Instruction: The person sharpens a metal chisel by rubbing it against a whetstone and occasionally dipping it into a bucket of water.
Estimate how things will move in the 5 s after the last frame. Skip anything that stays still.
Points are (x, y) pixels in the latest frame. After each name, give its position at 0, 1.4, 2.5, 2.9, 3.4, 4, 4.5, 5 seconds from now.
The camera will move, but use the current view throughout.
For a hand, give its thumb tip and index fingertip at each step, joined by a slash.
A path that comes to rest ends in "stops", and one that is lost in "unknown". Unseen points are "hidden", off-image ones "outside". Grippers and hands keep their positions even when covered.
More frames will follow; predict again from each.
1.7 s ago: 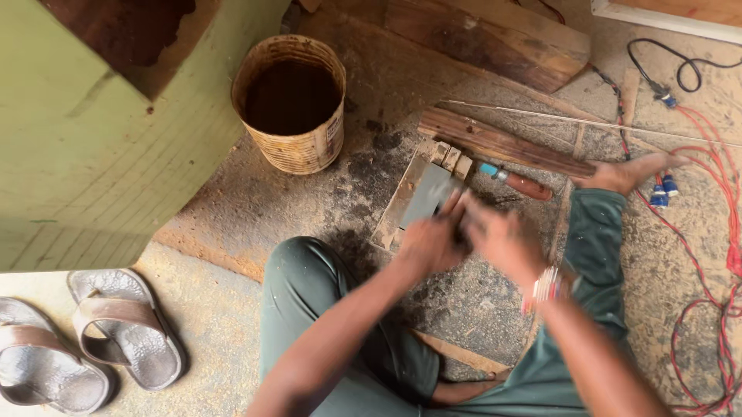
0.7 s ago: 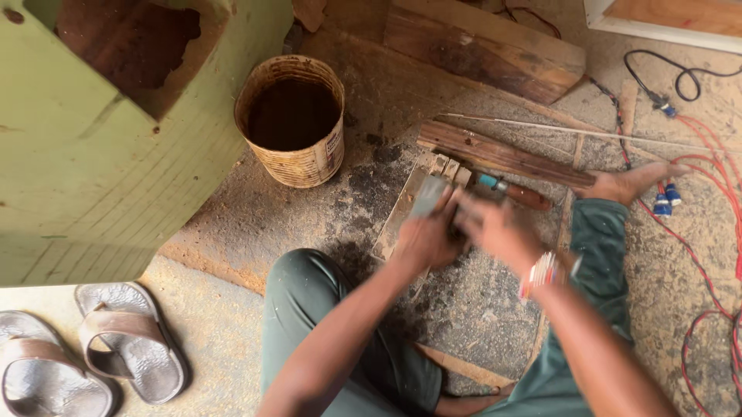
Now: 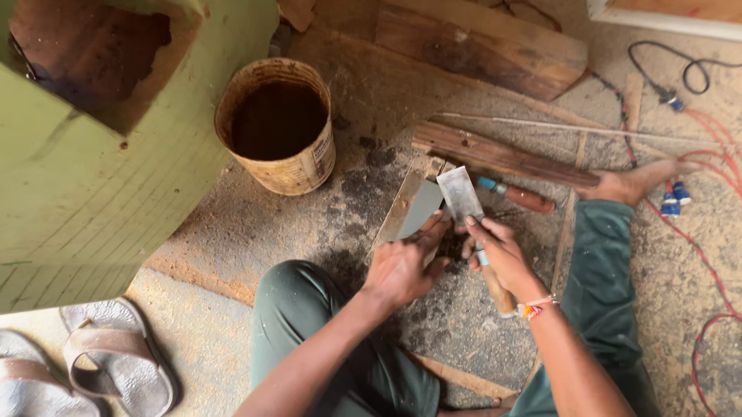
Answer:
wide chisel with wooden handle: (477, 237) (441, 223) (443, 209) (484, 271) (498, 374) (489, 382) (500, 407) (504, 406)
left hand: (445, 260)/(445, 214) (437, 245)/(412, 224) (429, 222)/(420, 191) (437, 208)/(424, 182) (478, 323)/(471, 283) (492, 336)/(500, 312) (497, 361)/(516, 336) (480, 359)/(507, 334)
right hand: (467, 220)/(459, 232) (430, 218)/(433, 192) (432, 198)/(444, 165) (461, 257)/(495, 224) (471, 373)/(506, 320) (474, 393)/(510, 345) (474, 403)/(512, 352) (479, 402)/(512, 350)

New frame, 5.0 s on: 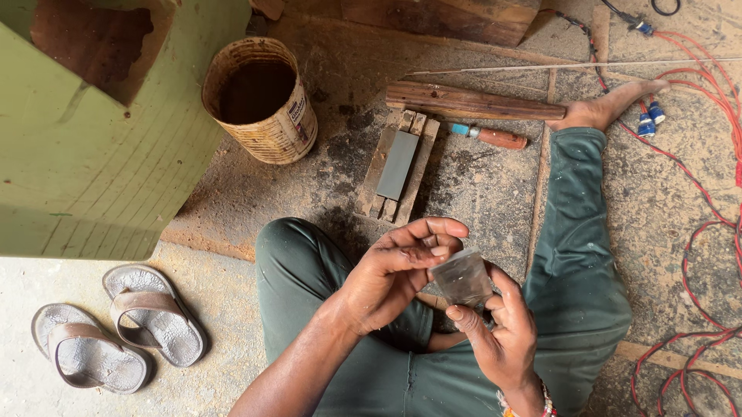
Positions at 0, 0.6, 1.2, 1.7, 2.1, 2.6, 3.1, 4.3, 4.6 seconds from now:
wide chisel with wooden handle: (471, 301) (469, 303) (485, 276) (372, 183) (342, 156) (351, 154) (348, 158) stops
narrow chisel with blue band: (474, 132) (474, 132) (474, 132) (474, 132) (477, 138) (488, 148) (499, 207) (444, 218) (462, 212)
left hand: (436, 254)/(458, 232) (441, 254)/(462, 231) (436, 242)/(446, 235) (379, 184)/(386, 192) (359, 153)/(342, 152) (368, 154)/(353, 155) (266, 74)/(267, 67) (416, 217)/(401, 171) (409, 160)/(389, 134)
right hand: (455, 309)/(483, 262) (454, 311)/(483, 262) (465, 269)/(495, 234) (460, 215)/(475, 182) (487, 158)/(489, 129) (492, 161)/(498, 144) (495, 222)/(510, 210) (447, 234)/(452, 215) (460, 227)/(471, 211)

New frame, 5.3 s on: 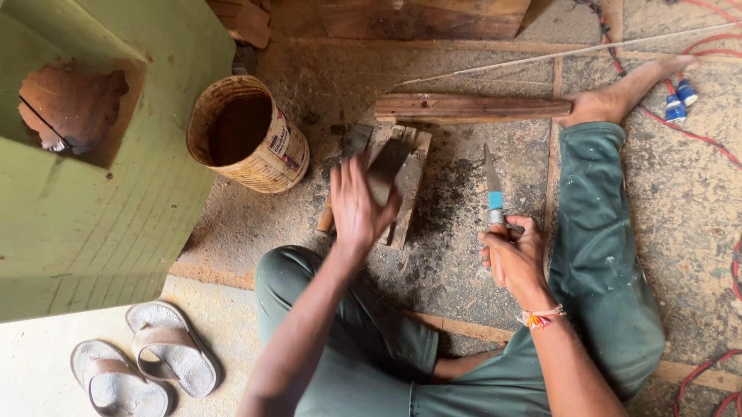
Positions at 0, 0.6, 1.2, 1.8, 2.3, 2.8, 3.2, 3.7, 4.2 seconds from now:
narrow chisel with blue band: (496, 214) (467, 224) (428, 232) (450, 241) (470, 300) (431, 270) (434, 277) (445, 244) (443, 241)
grey whetstone in wooden holder: (391, 182) (391, 182) (391, 182) (401, 186) (409, 207) (403, 209) stops
left hand: (387, 185)/(360, 154) (401, 218)/(365, 194) (429, 235)/(424, 225) (425, 246)/(371, 204) (440, 267)/(384, 228) (481, 250)/(480, 244) (486, 254)/(447, 273) (492, 208)/(457, 228) (488, 216)/(449, 234)
right hand: (483, 234)/(503, 220) (466, 247)/(473, 229) (452, 266)/(452, 253) (482, 260)/(468, 255) (511, 319)/(467, 298) (453, 303)/(454, 280) (451, 307)/(452, 287) (462, 267)/(455, 244) (458, 265)/(452, 244)

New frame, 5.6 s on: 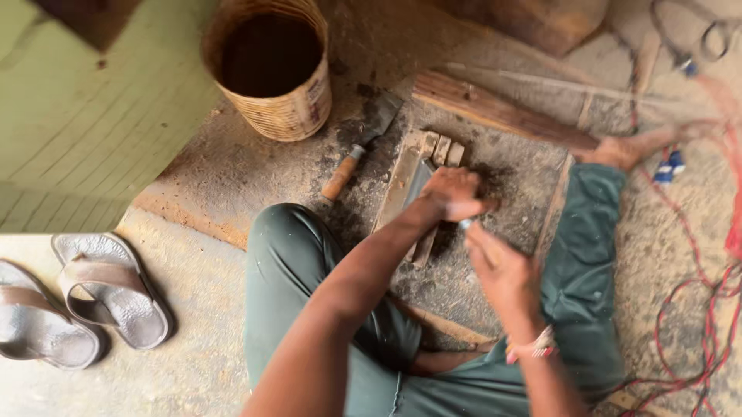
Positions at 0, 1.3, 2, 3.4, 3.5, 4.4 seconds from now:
narrow chisel with blue band: (465, 224) (436, 316) (470, 237) (442, 291) (463, 240) (455, 276)
left hand: (501, 204)/(465, 208) (473, 299)/(446, 294) (513, 218)/(474, 216) (467, 269)/(432, 255) (496, 223)/(463, 205) (493, 258)/(442, 265)
right hand: (471, 251)/(473, 231) (440, 340)/(445, 316) (478, 261)/(478, 241) (451, 317)/(454, 292) (468, 262)/(468, 246) (467, 298)/(471, 280)

